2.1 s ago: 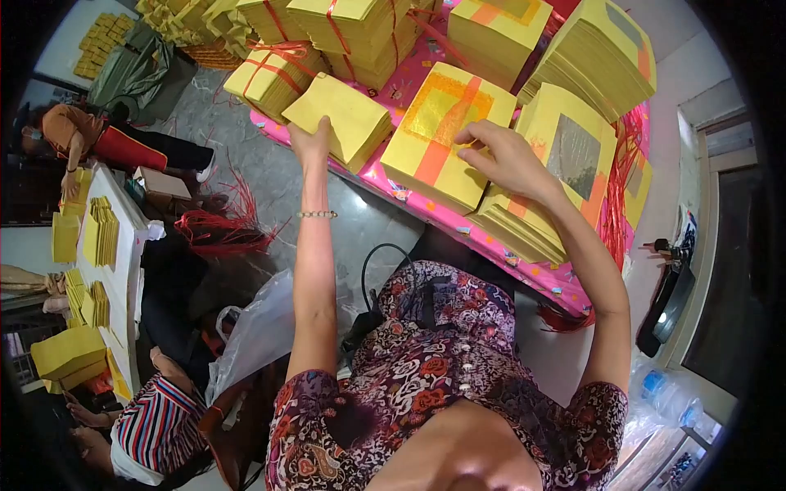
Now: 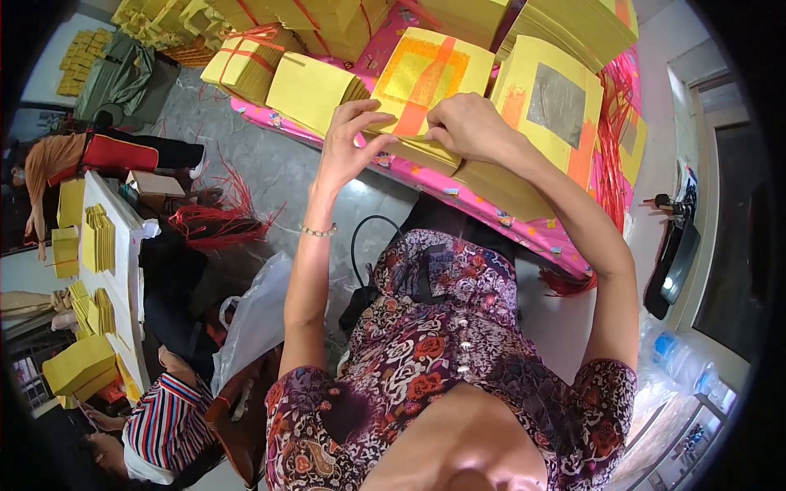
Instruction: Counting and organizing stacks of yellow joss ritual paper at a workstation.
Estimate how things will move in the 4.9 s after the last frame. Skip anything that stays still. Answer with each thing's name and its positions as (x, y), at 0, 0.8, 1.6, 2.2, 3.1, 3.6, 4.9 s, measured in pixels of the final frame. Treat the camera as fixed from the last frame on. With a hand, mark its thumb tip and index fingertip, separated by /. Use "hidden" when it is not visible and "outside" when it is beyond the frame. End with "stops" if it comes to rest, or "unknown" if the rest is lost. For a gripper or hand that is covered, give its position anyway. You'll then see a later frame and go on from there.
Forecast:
sheaf of yellow gold-foil joss paper: (429, 81) (429, 81) (416, 48) (474, 60) (547, 97) (527, 98) (518, 112)
left hand: (391, 140)/(389, 119) (390, 141)/(388, 119) (374, 84)/(380, 68) (438, 83)/(419, 51) (519, 113)/(519, 82) (509, 68)/(514, 45) (501, 98)/(497, 64)
right hand: (431, 133)/(443, 130) (434, 134)/(440, 131) (466, 74)/(494, 39) (480, 99)/(483, 52) (532, 132)/(541, 95) (535, 100)/(533, 76) (532, 112)/(529, 84)

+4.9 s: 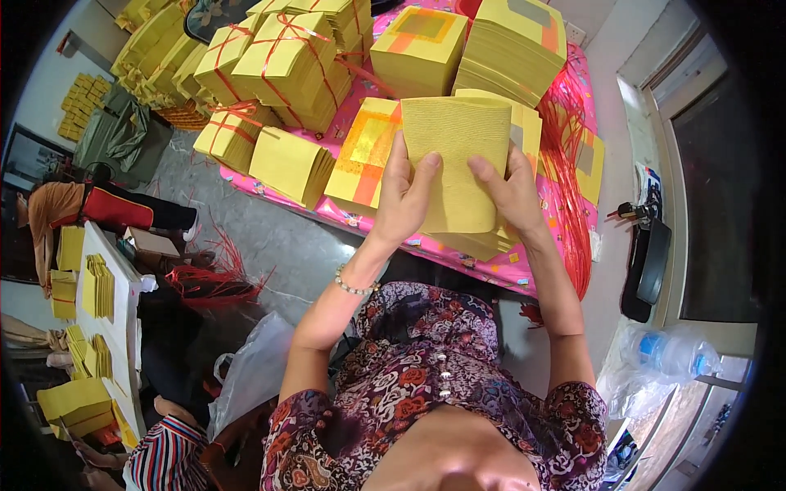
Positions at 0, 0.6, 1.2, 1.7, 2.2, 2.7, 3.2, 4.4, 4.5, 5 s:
sheaf of yellow gold-foil joss paper: (456, 163) (430, 183) (382, 169) (346, 161) (341, 188) (312, 191) (278, 156) (288, 161) stops
left hand: (438, 154)/(434, 125) (401, 165)/(400, 137) (355, 155)/(358, 135) (326, 153)/(331, 137) (332, 182)/(331, 159) (308, 197)/(310, 181) (270, 162)/(268, 159) (287, 174)/(256, 179) (290, 172)/(257, 175) (294, 170)/(257, 173)
right hand: (467, 161)/(466, 136) (455, 145)/(449, 144) (400, 171)/(413, 181) (381, 189)/(395, 193) (372, 157)/(388, 173) (357, 197)/(377, 198) (300, 136)/(310, 134) (312, 144)/(316, 145) (314, 143)/(318, 145) (313, 140)/(318, 135)

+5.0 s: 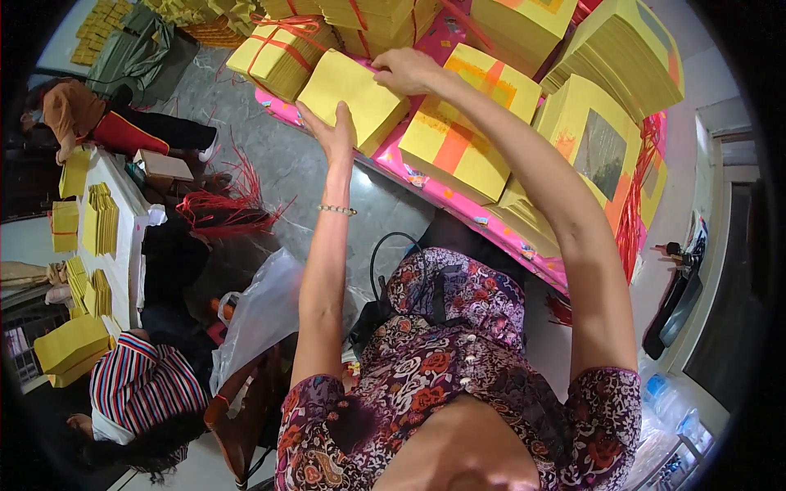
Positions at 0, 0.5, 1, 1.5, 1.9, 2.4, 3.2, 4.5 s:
left hand: (343, 104)/(297, 102) (329, 103)/(298, 97) (399, 140)/(394, 118) (421, 153)/(427, 141) stops
right hand: (374, 75)/(378, 70) (467, 166)/(486, 149) (476, 176)/(481, 159) (473, 162)/(479, 156) (471, 157)/(477, 153) (470, 157)/(479, 155) (473, 157)/(480, 154) (476, 157)/(478, 150)

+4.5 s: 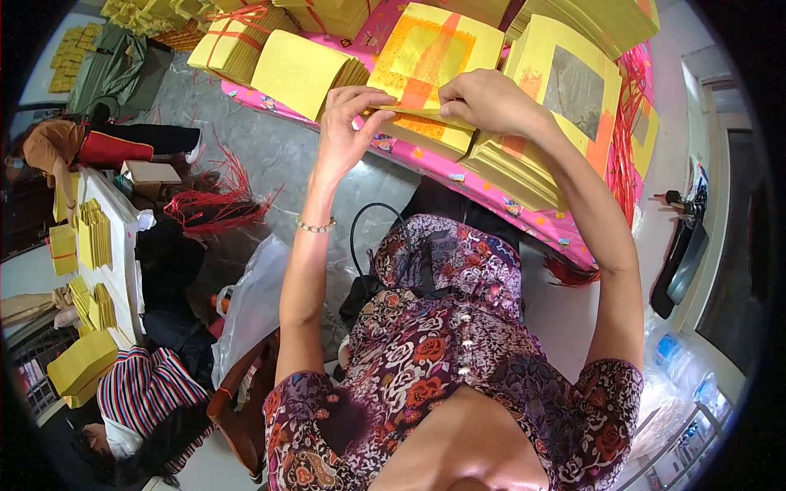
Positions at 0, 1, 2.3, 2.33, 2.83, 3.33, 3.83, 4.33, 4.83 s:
sheaf of yellow gold-foil joss paper: (434, 56) (435, 57) (437, 54) (439, 52) (416, 13) (514, 44) (537, 71) stops
left hand: (391, 115)/(392, 101) (389, 120)/(392, 103) (403, 113)/(401, 88) (402, 109)/(403, 86) (378, 50)/(379, 30) (476, 73)/(455, 31) (528, 80)/(507, 15) (519, 44)/(521, 21) (524, 51)/(519, 23)
right hand: (447, 113)/(450, 107) (447, 115)/(449, 110) (445, 102)/(448, 99) (445, 99)/(449, 96) (494, 56)/(512, 24) (529, 98)/(509, 50) (556, 95)/(549, 57) (559, 78)/(547, 54) (556, 86)/(557, 54)

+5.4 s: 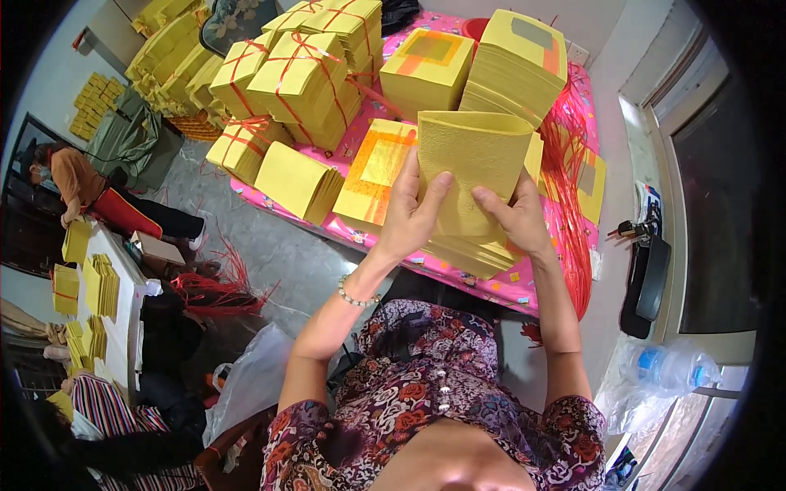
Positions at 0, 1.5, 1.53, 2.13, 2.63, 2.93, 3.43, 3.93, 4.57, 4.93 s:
sheaf of yellow gold-foil joss paper: (470, 172) (457, 178) (458, 179) (447, 199) (425, 208) (415, 205) (385, 192) (355, 178) (336, 202) (288, 174)
left hand: (449, 175)/(443, 139) (440, 157)/(442, 140) (440, 158)/(442, 141) (425, 184)/(424, 154) (402, 190)/(403, 162) (391, 188)/(389, 158) (361, 179)/(363, 156) (333, 175)/(328, 155) (320, 206)/(316, 188) (269, 180)/(267, 171)
right hand: (477, 193)/(482, 155) (478, 151)/(463, 154) (478, 152)/(463, 156) (487, 158)/(475, 169) (458, 196)/(450, 195) (445, 207)/(442, 213) (420, 213)/(432, 227) (407, 216)/(422, 220) (371, 204)/(385, 201) (309, 164)/(322, 162)

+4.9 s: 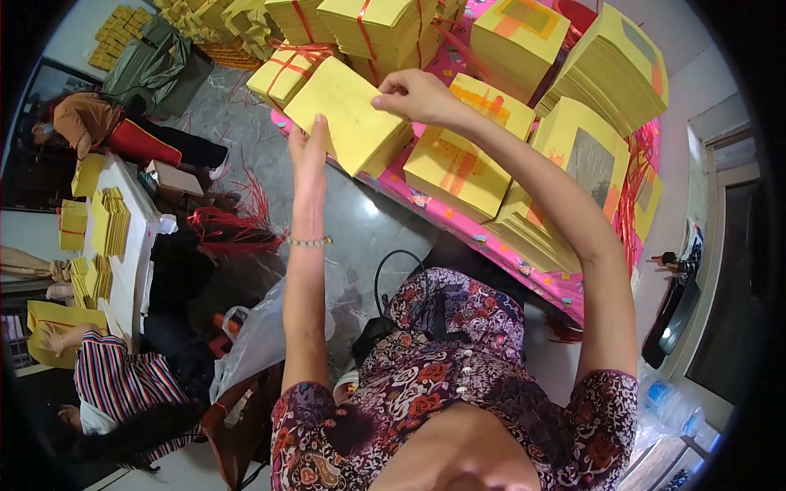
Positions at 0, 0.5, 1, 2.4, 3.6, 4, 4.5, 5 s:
sheaf of yellow gold-foil joss paper: (345, 114) (350, 115) (352, 118) (363, 119) stops
sheaf of yellow gold-foil joss paper: (474, 141) (474, 141) (474, 141) (474, 141) (479, 133) (486, 130) (510, 96) (607, 170)
left hand: (320, 117)/(317, 107) (334, 117)/(327, 115) (335, 120)/(323, 118) (376, 113)/(366, 92) (439, 184)/(440, 153) (446, 170)/(466, 155) (444, 115)/(445, 92) (515, 160)/(523, 136)
right hand: (374, 107)/(388, 107) (379, 105)/(393, 106) (382, 110)/(393, 107) (460, 194)/(472, 169) (470, 182)/(481, 177) (477, 171)/(484, 159) (520, 140)/(550, 94) (635, 181)/(666, 151)

